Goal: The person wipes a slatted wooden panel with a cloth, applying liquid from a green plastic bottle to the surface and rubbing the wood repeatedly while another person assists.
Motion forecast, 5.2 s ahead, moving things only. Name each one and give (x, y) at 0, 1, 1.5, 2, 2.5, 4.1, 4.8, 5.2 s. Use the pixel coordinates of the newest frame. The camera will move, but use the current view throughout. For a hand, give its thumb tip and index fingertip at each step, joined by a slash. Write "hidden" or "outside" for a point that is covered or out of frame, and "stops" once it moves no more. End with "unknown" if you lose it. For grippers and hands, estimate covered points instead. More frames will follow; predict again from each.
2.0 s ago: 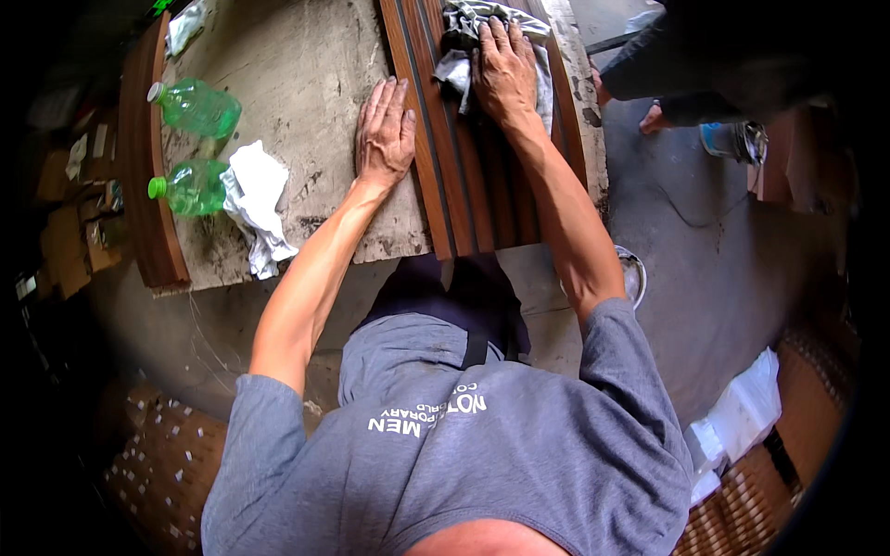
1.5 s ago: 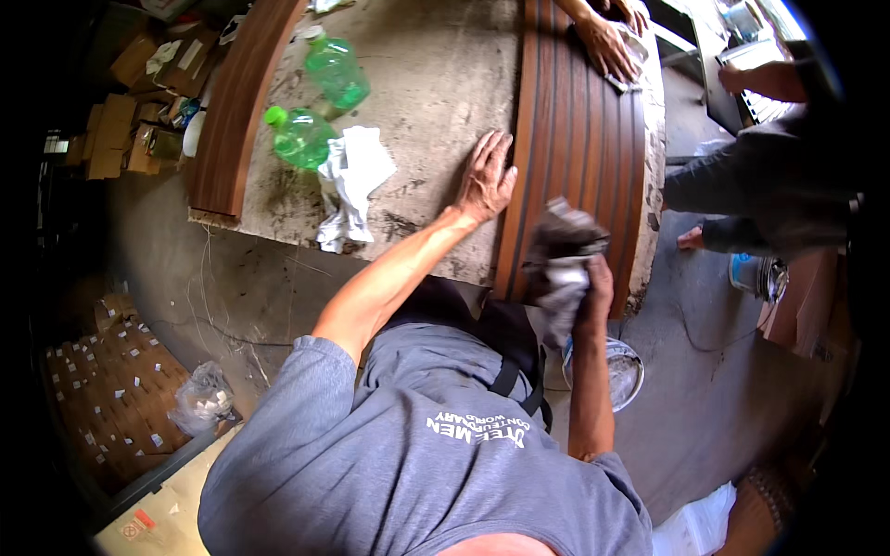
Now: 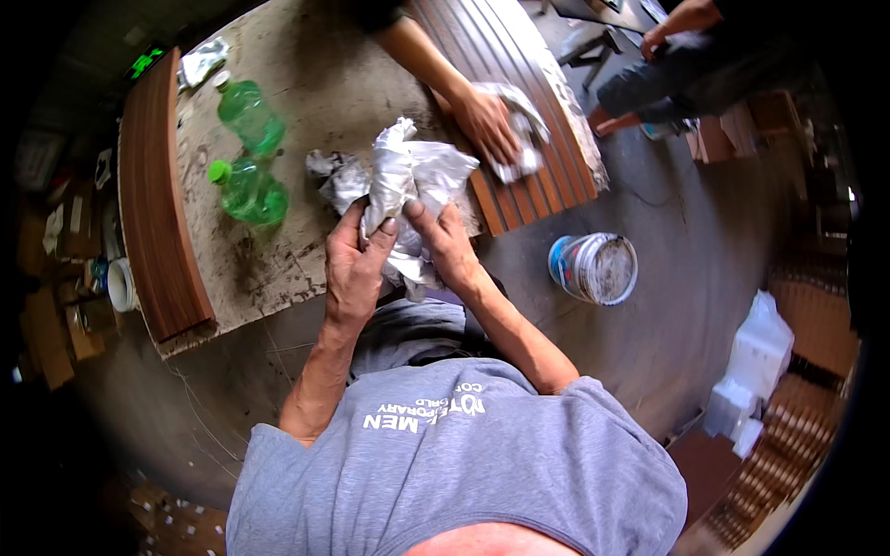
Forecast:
white cloth: (410, 188) (613, 211) (516, 97) (520, 98) (527, 117) (494, 183) (469, 146) (529, 128)
left hand: (385, 217)/(388, 196) (475, 202)/(459, 172) (473, 202)/(458, 171) (476, 204)/(460, 173) (479, 203)/(463, 172) (477, 209)/(458, 183) (473, 206)/(460, 177) (463, 200)/(452, 172)
right hand: (406, 206)/(400, 186) (627, 214)/(608, 217) (509, 126)/(521, 96) (512, 93)/(522, 70) (517, 110)/(522, 82) (495, 212)/(484, 175) (474, 154)/(468, 117) (514, 122)/(516, 95)

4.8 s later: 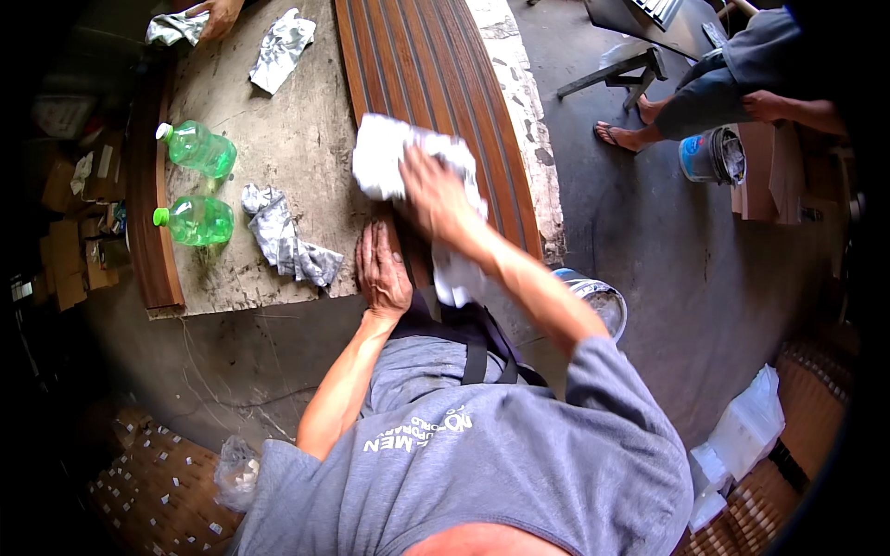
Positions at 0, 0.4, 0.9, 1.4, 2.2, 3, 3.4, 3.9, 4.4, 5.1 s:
white cloth: (414, 181) (495, 166) (479, 259) (517, 255) (463, 239) (446, 205) (447, 204) (438, 214) (503, 234) (402, 156)
green plastic bottle with green cap: (197, 221) (197, 221) (197, 221) (200, 203) (197, 243) (338, 263) (339, 271) (352, 256) (256, 243) (200, 252)
left hand: (394, 254)/(383, 222) (389, 244)/(378, 215) (263, 272)/(256, 259) (236, 207)/(203, 200) (223, 238)/(214, 220) (338, 265)/(324, 232) (336, 273)/(322, 238) (346, 261)/(338, 225) (280, 251)/(263, 217) (229, 269)/(218, 269)
right hand: (416, 192)/(411, 150) (472, 158)/(480, 125) (529, 251)/(499, 228) (545, 265)/(532, 240) (506, 242)/(490, 210) (491, 191)/(468, 163) (490, 188)/(467, 161) (483, 203)/(454, 174) (541, 221)/(522, 191) (388, 190)/(395, 139)

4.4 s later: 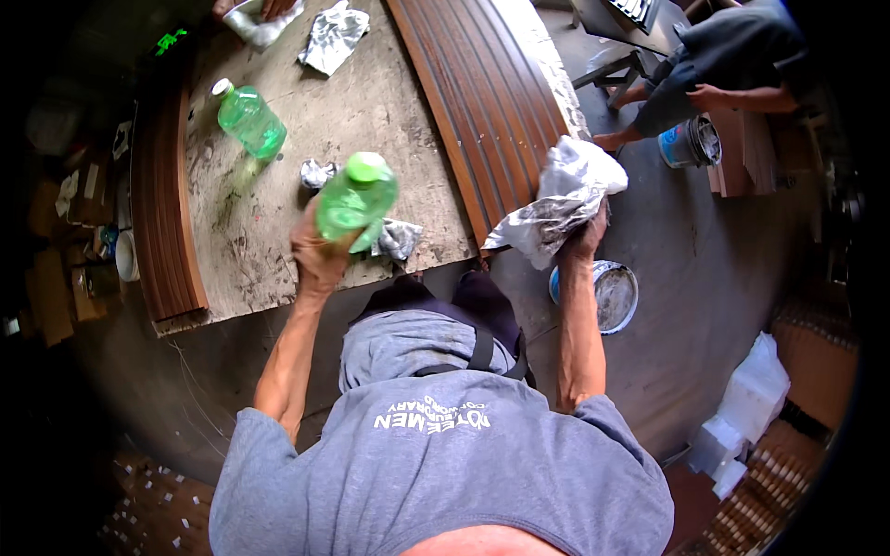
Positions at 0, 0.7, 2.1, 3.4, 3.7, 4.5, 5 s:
white cloth: (563, 202) (465, 139) outside (510, 107) (505, 71) (514, 217) (520, 172)
green plastic bottle with green cap: (355, 203) (249, 234) stops
left hand: (368, 219)/(349, 183) (275, 260)/(257, 263) (457, 200)/(435, 171) (457, 172)/(437, 152) (462, 183)/(447, 161) (454, 213)/(445, 191) (454, 210)/(446, 188)
right hand: (596, 186)/(574, 165) (455, 169)/(456, 125) outside (526, 137)/(521, 104) (497, 103)/(497, 69) (527, 242)/(518, 205) (521, 189)/(518, 152)

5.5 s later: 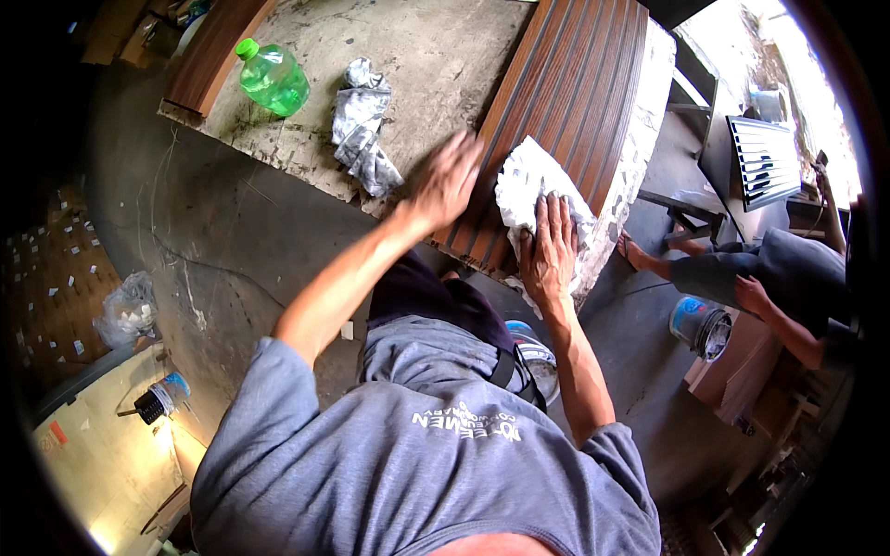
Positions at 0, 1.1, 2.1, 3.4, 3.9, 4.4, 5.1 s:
white cloth: (540, 197) (464, 174) (520, 222) (514, 138) (504, 116) (572, 117) (460, 205)
left hand: (477, 162)/(479, 131) (430, 205)/(419, 179) (428, 206)/(439, 180) (432, 206)/(436, 179) (430, 207)/(435, 179) (429, 208)/(436, 185) (414, 205)/(424, 185)
right hand: (526, 229)/(544, 196) (451, 186)/(466, 149) (511, 237)/(535, 203) (491, 141)/(509, 107) (495, 114)/(507, 83) (563, 112)/(583, 92) (472, 223)/(471, 185)

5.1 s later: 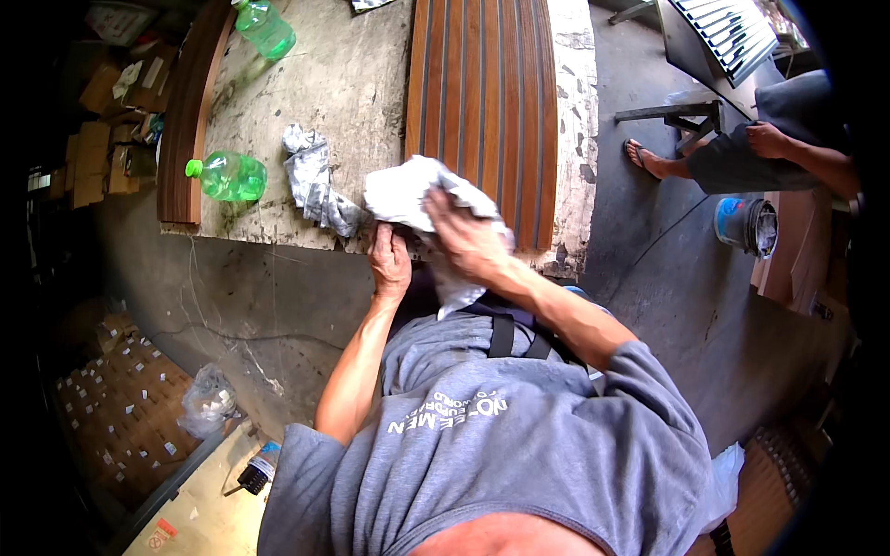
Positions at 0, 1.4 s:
white cloth: (431, 211) (418, 241)
left hand: (392, 228)/(393, 207) (445, 124)/(452, 94)
right hand: (450, 223)/(432, 189) (426, 256)/(423, 245)

